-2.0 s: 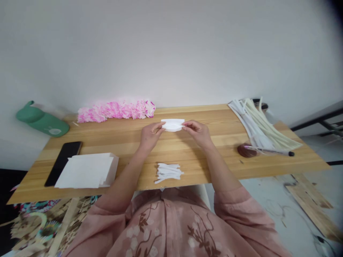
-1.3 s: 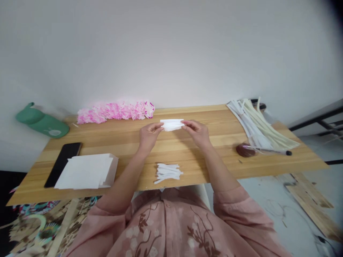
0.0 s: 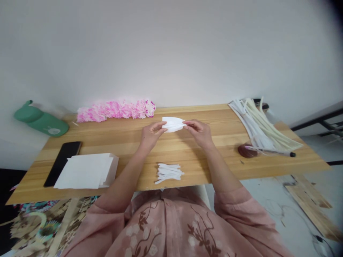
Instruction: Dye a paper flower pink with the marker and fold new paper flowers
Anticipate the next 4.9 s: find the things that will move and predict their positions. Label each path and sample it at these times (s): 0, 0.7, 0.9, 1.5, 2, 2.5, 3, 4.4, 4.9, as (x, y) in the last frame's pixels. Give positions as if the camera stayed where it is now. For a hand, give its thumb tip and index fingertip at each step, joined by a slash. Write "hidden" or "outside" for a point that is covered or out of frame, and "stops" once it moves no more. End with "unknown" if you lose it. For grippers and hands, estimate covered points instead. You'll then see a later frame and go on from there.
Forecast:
left hand: (166, 129)/(166, 123) (166, 125)/(165, 123) (165, 125)/(164, 122) (172, 139)/(166, 114) (169, 134)/(168, 117) (166, 132)/(164, 117) (167, 133)/(165, 120) (166, 131)/(167, 123) (166, 131)/(166, 125)

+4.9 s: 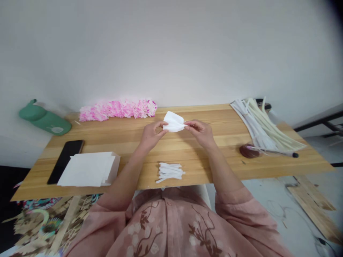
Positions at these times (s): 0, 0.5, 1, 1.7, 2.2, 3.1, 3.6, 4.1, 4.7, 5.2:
left hand: (168, 130)/(167, 125) (165, 127)/(166, 126) (166, 128)/(164, 127) (165, 130)/(167, 119) (167, 130)/(167, 122) (167, 130)/(166, 129) (167, 130)/(166, 129) (168, 131)/(168, 126) (165, 123)/(159, 120) (178, 131)/(178, 135)

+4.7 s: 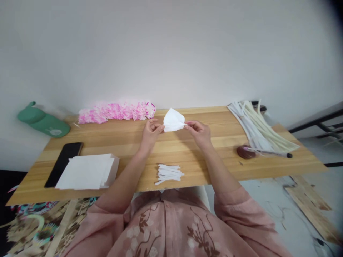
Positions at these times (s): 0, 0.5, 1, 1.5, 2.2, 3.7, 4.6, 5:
white pleated paper sheet: (173, 121) (170, 120) (167, 120) (166, 120) (172, 126) (174, 140) (176, 145) (174, 144)
left hand: (164, 125)/(158, 122) (177, 133)/(176, 137) (168, 127)/(168, 132) (170, 128)/(170, 129) (174, 133)/(174, 134) (174, 141)/(176, 142) (174, 144)/(174, 145) (174, 142)/(171, 144)
right hand: (185, 126)/(185, 123) (182, 127)/(181, 125) (177, 131)/(175, 129) (174, 133)/(172, 131) (176, 130)/(178, 137) (179, 136)/(175, 131) (179, 136)/(177, 132) (179, 136)/(179, 132)

